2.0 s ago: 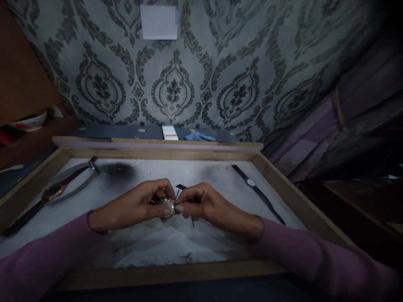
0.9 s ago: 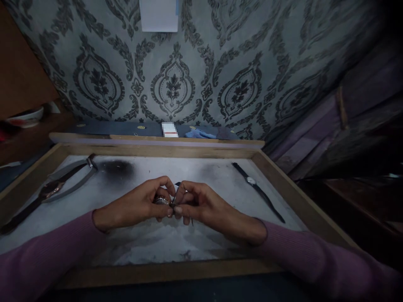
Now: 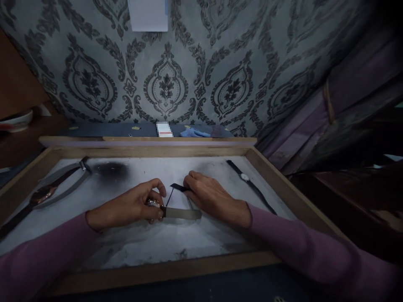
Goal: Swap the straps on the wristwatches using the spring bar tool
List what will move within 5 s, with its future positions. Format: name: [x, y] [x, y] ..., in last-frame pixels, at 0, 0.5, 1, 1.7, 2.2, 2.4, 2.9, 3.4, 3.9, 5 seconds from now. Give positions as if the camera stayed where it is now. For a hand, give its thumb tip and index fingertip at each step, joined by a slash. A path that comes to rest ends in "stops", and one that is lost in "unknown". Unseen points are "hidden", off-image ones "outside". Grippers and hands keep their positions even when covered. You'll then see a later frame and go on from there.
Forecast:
flat black cutter blade: [179, 188] [180, 191] [175, 185] [167, 199] [168, 198] [167, 198] [167, 197] [167, 198] [165, 199] [165, 203]
left hand: [167, 215]/[163, 200] [167, 217]/[165, 200] [167, 214]/[164, 197] [167, 211]/[163, 193] [166, 208]/[163, 191] [166, 208]/[162, 190] [166, 209]/[162, 191] [165, 208]/[162, 190] [167, 209]/[163, 192] [166, 227]/[170, 204]
right hand: [189, 192]/[188, 191] [192, 194]/[190, 195] [190, 191]/[182, 195] [186, 206]/[175, 209] [187, 206]/[176, 207] [188, 206]/[173, 204] [188, 207]/[174, 206] [190, 207]/[173, 205] [172, 211]/[173, 205] [172, 209]/[174, 207]

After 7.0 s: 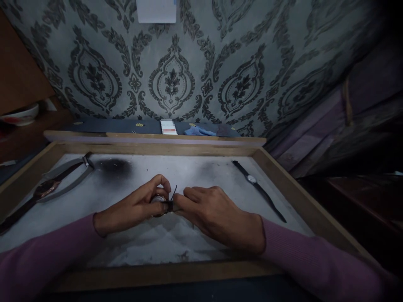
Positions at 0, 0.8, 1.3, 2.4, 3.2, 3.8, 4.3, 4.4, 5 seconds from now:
flat black cutter blade: hidden [175, 197] [174, 193] [172, 199] [187, 183] [196, 183] stops
left hand: [170, 206]/[170, 197] [169, 205]/[166, 193] [168, 205]/[166, 193] [169, 206]/[166, 193] [168, 203]/[165, 192] [175, 209]/[172, 198] [173, 217]/[167, 213] [174, 216]/[169, 214] [178, 215]/[167, 219]
right hand: [178, 207]/[179, 207] [177, 209]/[179, 207] [183, 197]/[179, 206] [183, 204]/[180, 207] [195, 180]/[192, 183] [175, 204]/[175, 213] [175, 205]/[173, 212] [174, 205]/[173, 212] [171, 208]/[175, 214]

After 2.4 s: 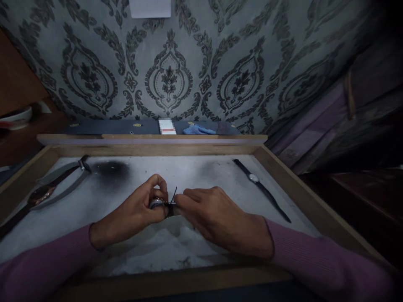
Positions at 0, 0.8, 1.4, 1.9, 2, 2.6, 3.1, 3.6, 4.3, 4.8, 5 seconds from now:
round metal wristwatch with dark, beige-lined strap: [157, 205] [157, 204] [162, 207] [162, 209] [162, 210] [162, 208] [161, 209] [160, 217] [160, 214] stops
flat black cutter blade: [171, 204] [187, 184] [195, 185] stops
thin silver spring bar tool: [196, 223] [196, 223] [196, 223] [196, 223] [196, 223] [196, 223] [196, 223] [196, 223] [194, 194] [191, 205] [190, 206]
left hand: [168, 211]/[165, 197] [167, 207]/[164, 196] [175, 214]/[171, 202] [172, 222]/[166, 218] [173, 222]/[168, 219] [177, 221]/[166, 225] [179, 220]/[169, 224] [178, 233]/[161, 235] [178, 227]/[160, 227] [176, 226]/[159, 226] [176, 223]/[161, 225]
right hand: [183, 208]/[180, 211] [195, 181]/[193, 184] [174, 209]/[175, 219] [174, 210]/[173, 217] [174, 210]/[172, 217] [170, 214]/[175, 220] [170, 215]/[176, 222] [205, 202]/[196, 202] [191, 200]/[187, 196] [190, 209]/[169, 190] [192, 210]/[169, 191]

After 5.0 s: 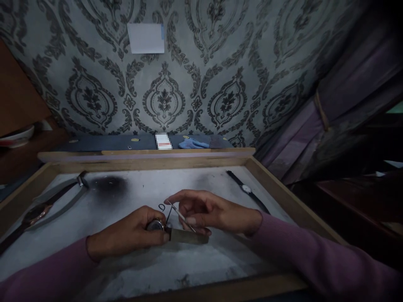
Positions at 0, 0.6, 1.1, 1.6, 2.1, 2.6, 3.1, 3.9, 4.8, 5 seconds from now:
thin silver spring bar tool: [183, 218] [186, 204] [184, 225] [174, 225] [175, 223] [175, 223] [173, 223] [171, 224] [172, 227] [174, 230]
right hand: [187, 223]/[166, 205] [182, 211]/[183, 204] [178, 232]/[181, 233] [178, 226]/[182, 230] [179, 226]/[173, 226] [180, 226]/[171, 227] [179, 224]/[173, 227] [180, 223]/[171, 227] [181, 227]/[170, 232] [182, 229]/[175, 236]

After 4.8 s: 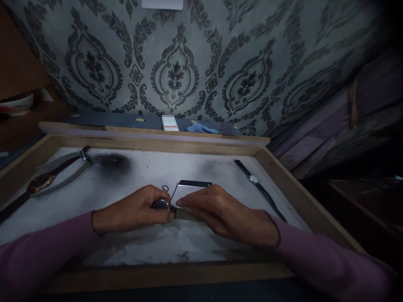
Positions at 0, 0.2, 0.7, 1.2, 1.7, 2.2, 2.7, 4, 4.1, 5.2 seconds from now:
round metal wristwatch with dark, beige-lined strap: [161, 206] [163, 208] [164, 211] [166, 215] [166, 218] [165, 220] [166, 222] [163, 208] [164, 204] [164, 204]
thin silver spring bar tool: [179, 207] [181, 210] [180, 214] [177, 217] [176, 219] [176, 221] hidden [186, 198] [187, 194] [182, 205]
left hand: [175, 218]/[165, 220] [174, 221]/[164, 222] [178, 223]/[164, 227] [173, 222]/[163, 231] [171, 224]/[163, 233] [164, 227]/[161, 233] [163, 228]/[159, 232] [170, 213]/[165, 223] [174, 210]/[165, 219] [176, 213]/[176, 218]
right hand: [187, 208]/[175, 212] [187, 210]/[179, 216] [192, 212]/[197, 230] [193, 215]/[196, 230] [197, 222]/[191, 231] [199, 223]/[189, 231] [189, 225]/[187, 233] [194, 201]/[184, 205] [192, 197]/[186, 199] [185, 207]/[182, 213]

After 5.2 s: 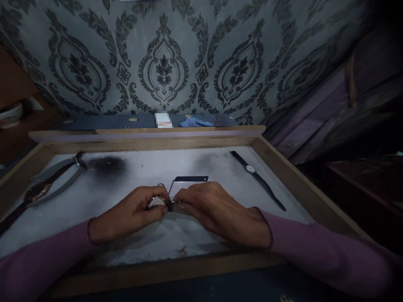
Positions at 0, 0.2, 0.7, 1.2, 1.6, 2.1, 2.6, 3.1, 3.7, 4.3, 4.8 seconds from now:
thin silver spring bar tool: [176, 202] [175, 203] [174, 202] [178, 193] [174, 199] hidden hidden hidden hidden hidden hidden
right hand: [179, 204]/[178, 209] [180, 204]/[175, 212] [176, 201]/[170, 209] [183, 193]/[177, 201] [178, 197]/[176, 207] [173, 198]/[171, 212] [174, 198]/[171, 212] [174, 198]/[172, 212] [174, 201]/[170, 213] [175, 201]/[173, 215] [178, 203]/[180, 218]

